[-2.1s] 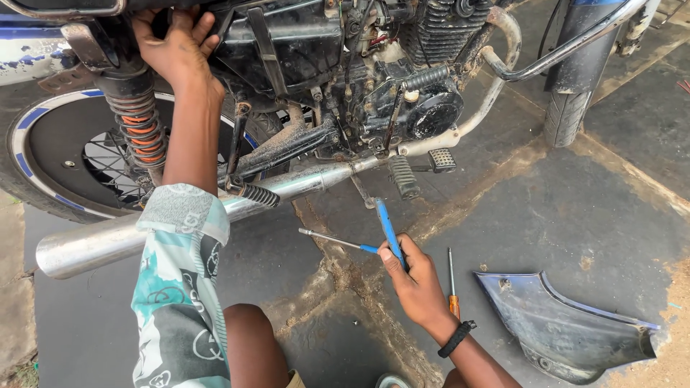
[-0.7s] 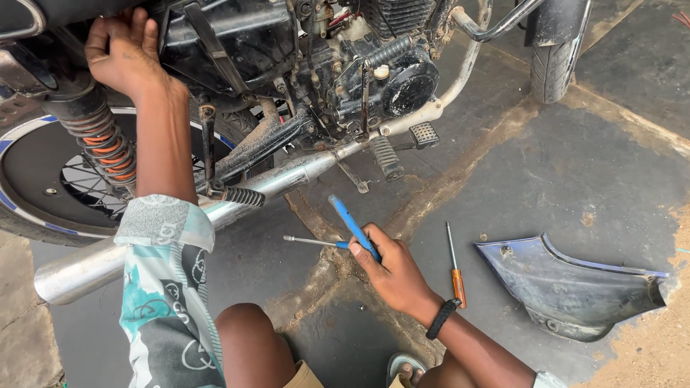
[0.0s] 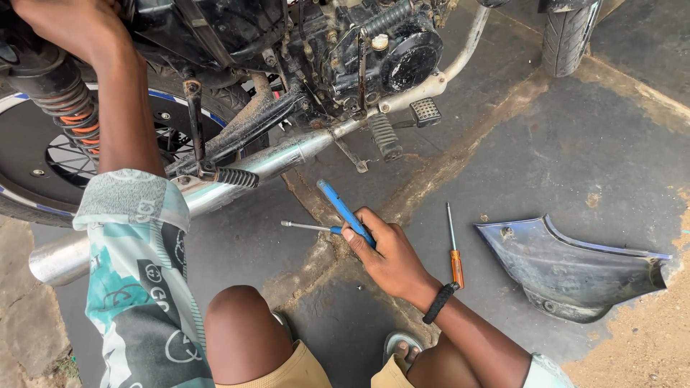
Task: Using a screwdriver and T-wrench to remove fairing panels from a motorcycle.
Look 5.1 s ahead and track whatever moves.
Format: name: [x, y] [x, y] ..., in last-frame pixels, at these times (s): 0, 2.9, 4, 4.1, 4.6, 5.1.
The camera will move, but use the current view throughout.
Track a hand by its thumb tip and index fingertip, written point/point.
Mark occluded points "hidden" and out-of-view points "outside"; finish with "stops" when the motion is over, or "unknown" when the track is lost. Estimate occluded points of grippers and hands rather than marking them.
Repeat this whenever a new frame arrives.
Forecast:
blue-handled T-wrench: [336, 230] [185, 151] [83, 121] [64, 129] [50, 152] [263, 47]
left hand: outside [173, 9]/[183, 15] [105, 13]/outside [118, 13]/outside [126, 12]/outside [118, 20]/[128, 1]
right hand: [346, 232]/[351, 237] [174, 208]/[214, 207] [64, 180]/[120, 166] [33, 175]/[95, 163] [52, 193]/[57, 151] [299, 131]/[314, 128]

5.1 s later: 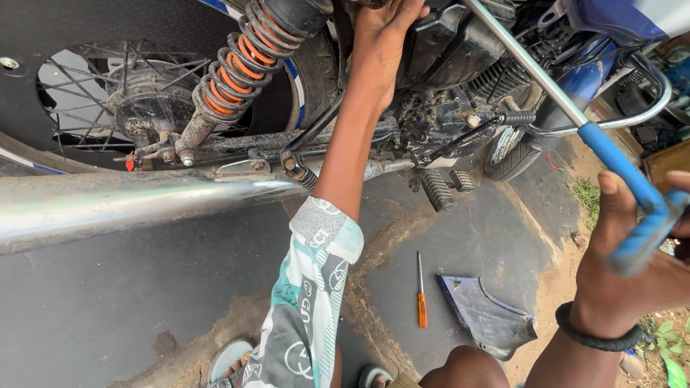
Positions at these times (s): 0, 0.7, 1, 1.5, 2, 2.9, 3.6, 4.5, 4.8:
blue-handled T-wrench: [586, 128] [571, 132] [545, 142] [555, 141] [572, 135] [553, 140] [559, 144] [575, 143] [601, 139]
left hand: outside [411, 6]/outside outside outside outside [408, 2]/outside [404, 9]/[423, 2] [407, 5]/outside [405, 22]/outside
right hand: [606, 202]/[644, 211] [630, 211]/[629, 203] [596, 219]/[579, 225] [576, 219]/[592, 222] [596, 217]/[597, 213] [597, 227]/[612, 211] [619, 249]/[605, 230] [603, 237]/[608, 217] [656, 236]/[632, 225]

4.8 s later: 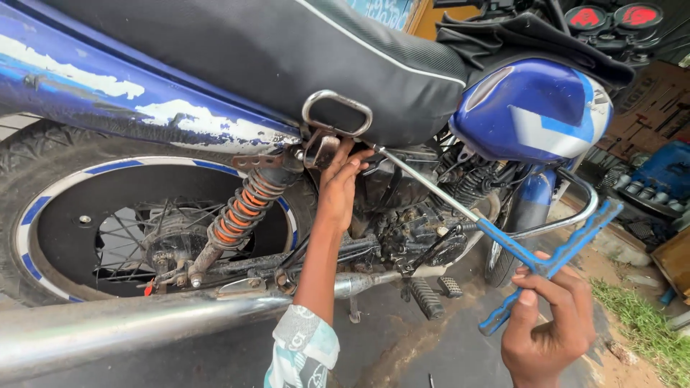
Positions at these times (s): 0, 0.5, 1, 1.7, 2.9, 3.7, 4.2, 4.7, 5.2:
left hand: [358, 162]/[353, 137] [362, 168]/[355, 141] [448, 190]/[459, 208] [442, 188]/[458, 206] [426, 177]/[445, 197] [427, 175]/[446, 193] [425, 172]/[446, 191] [419, 171]/[435, 189] [416, 168]/[433, 184]
right hand: [532, 285]/[525, 282] [533, 276]/[554, 255] [538, 259]/[537, 256] [556, 288]/[540, 297] [516, 288]/[519, 251] [520, 284]/[539, 242] [511, 280]/[533, 256] [582, 309]/[540, 321] [615, 314]/[612, 314]

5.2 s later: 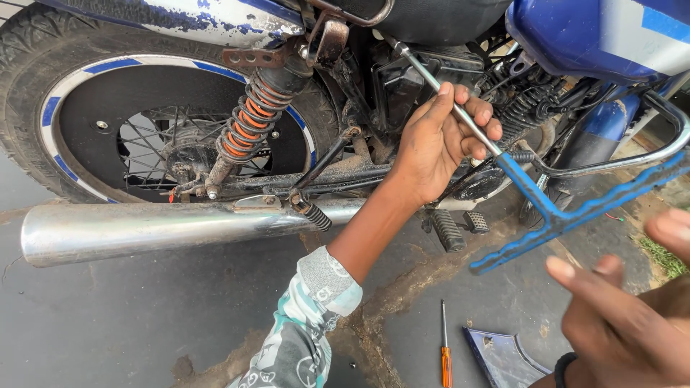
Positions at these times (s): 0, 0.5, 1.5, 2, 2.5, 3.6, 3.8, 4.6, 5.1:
blue-handled T-wrench: [502, 158] [496, 163] [499, 168] [506, 177] hidden [376, 332] [347, 326] stops
left hand: [442, 81]/[462, 103] [435, 78]/[456, 101] [432, 78]/[454, 104] [442, 79]/[465, 107] [451, 75]/[460, 87] [382, 43]/[392, 46] [389, 38]/[385, 39] [365, 49]/[375, 60] [359, 32]/[366, 40]
right hand: [669, 272]/[665, 272] [581, 264]/[521, 268] [570, 264]/[630, 222] [546, 264]/[548, 229] unknown

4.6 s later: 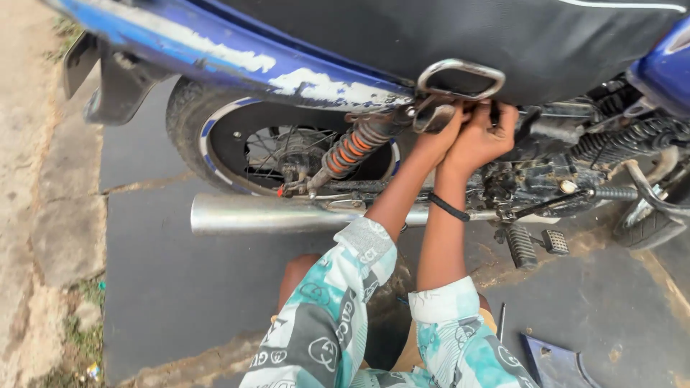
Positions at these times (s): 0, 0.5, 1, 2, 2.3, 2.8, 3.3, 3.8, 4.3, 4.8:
left hand: [464, 100]/[472, 104] [460, 92]/[466, 93] [428, 89]/[432, 89] [440, 103]/[439, 103] [456, 103]/[457, 108] [458, 112]/[457, 119] stops
right hand: [483, 95]/[490, 92] [479, 95]/[485, 93] [479, 90]/[486, 84] [467, 106]/[480, 98] [486, 110]/[495, 113] [483, 119]/[494, 115] [491, 117]/[498, 118] [488, 120]/[499, 119] [485, 119]/[497, 115] [483, 116]/[494, 113]

